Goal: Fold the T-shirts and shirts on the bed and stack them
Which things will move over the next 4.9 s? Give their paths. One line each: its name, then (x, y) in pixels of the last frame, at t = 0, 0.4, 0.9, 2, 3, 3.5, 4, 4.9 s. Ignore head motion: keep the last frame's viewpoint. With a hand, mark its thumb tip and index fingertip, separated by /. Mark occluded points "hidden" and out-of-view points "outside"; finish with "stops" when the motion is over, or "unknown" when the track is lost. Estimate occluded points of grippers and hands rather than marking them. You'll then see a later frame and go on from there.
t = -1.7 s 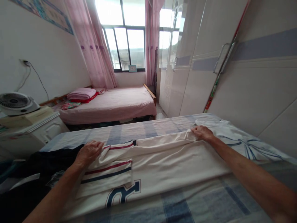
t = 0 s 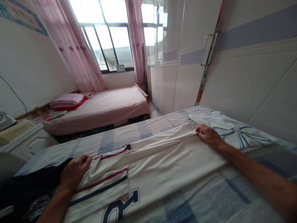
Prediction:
white T-shirt with navy letters: (151, 167) (151, 166) (154, 167) (153, 166) (150, 170) (148, 173) (152, 168) (142, 171)
left hand: (91, 157)/(90, 161) (120, 152)/(123, 151) (158, 150)/(159, 150) (160, 154)/(160, 154) (164, 156)/(163, 145) (165, 156)/(162, 147) (164, 155)/(161, 148) (85, 171)/(88, 171)
right hand: (200, 134)/(197, 134) (199, 130)/(200, 133) (198, 132)/(198, 133) (189, 127)/(192, 130) (189, 127)/(187, 123) (190, 123)/(189, 118) (181, 132)/(179, 130) (126, 151)/(127, 153)

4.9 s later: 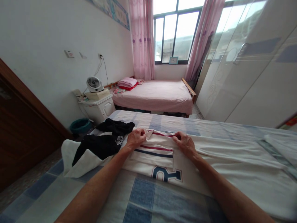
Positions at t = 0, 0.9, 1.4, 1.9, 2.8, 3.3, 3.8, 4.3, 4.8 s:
left hand: (143, 135)/(145, 136) (147, 132)/(146, 126) (145, 133)/(147, 132) (135, 128)/(137, 128) (138, 141)/(136, 136) (137, 152)/(141, 144) (133, 144)/(129, 147) (136, 143)/(128, 144) (136, 143)/(128, 143)
right hand: (174, 137)/(174, 139) (171, 138)/(169, 133) (174, 138)/(170, 138) (171, 138)/(170, 135) (190, 156)/(187, 143) (232, 167)/(229, 155) (271, 173)/(266, 167) (289, 178)/(291, 184) (295, 182)/(296, 187)

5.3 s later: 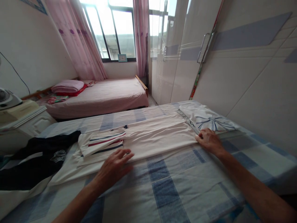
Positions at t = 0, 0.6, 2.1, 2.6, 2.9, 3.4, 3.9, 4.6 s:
left hand: (129, 162)/(133, 155) (134, 158)/(134, 160) (82, 145)/(78, 152) (86, 142)/(80, 143) (85, 141)/(79, 138) (83, 140)/(75, 138) (88, 145)/(89, 141) (87, 148)/(87, 151)
right hand: (197, 136)/(199, 138) (201, 135)/(202, 135) (180, 126)/(180, 119) (182, 126)/(179, 125) (180, 127)/(177, 126) (181, 127)/(176, 125) (180, 131)/(177, 128) (163, 128)/(161, 122)

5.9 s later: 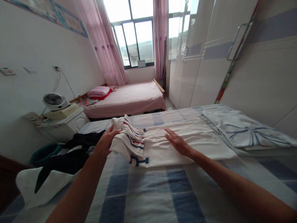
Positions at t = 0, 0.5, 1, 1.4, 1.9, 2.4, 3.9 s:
white T-shirt with navy letters: (159, 145) (194, 143) (190, 140) (192, 139) (193, 138) (193, 136) (161, 132)
left hand: (124, 131)/(123, 122) (205, 127)/(203, 121) (180, 160)/(179, 147) (154, 133)/(162, 126) (159, 130)/(162, 126) (161, 124)/(165, 120) (149, 148)/(148, 144)
right hand: (166, 135)/(163, 130) (212, 123)/(199, 130) (214, 130)/(211, 123) (181, 145)/(178, 139) (173, 160)/(166, 153) (178, 150)/(172, 149) (188, 143)/(187, 143)

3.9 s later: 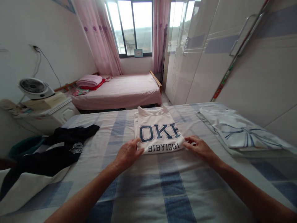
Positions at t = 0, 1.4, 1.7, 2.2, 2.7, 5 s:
white T-shirt with navy letters: (157, 131) (156, 131) (156, 131) (156, 131) (153, 135) (241, 130)
left hand: (142, 147)/(142, 142) (146, 125)/(148, 121) (151, 122)/(149, 117) (159, 150)/(159, 136) (149, 144)/(150, 146) (147, 140)/(148, 140)
right hand: (184, 142)/(182, 142) (172, 122)/(170, 117) (157, 123)/(157, 118) (163, 140)/(160, 130) (170, 149)/(168, 155) outside

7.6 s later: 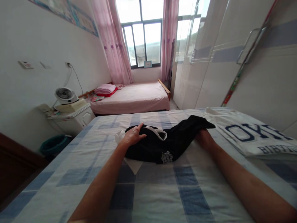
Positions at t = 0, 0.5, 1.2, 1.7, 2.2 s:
black shirt with white sleeves: (163, 142) (161, 141) (165, 115) (165, 117) (164, 113)
left hand: (145, 136)/(143, 124) (139, 120)/(139, 124) (108, 85)/(111, 89) unknown
right hand: (196, 126)/(195, 125) (190, 131)/(191, 127) (224, 89)/(223, 88) (206, 89)/(205, 90) (198, 77)/(196, 78)

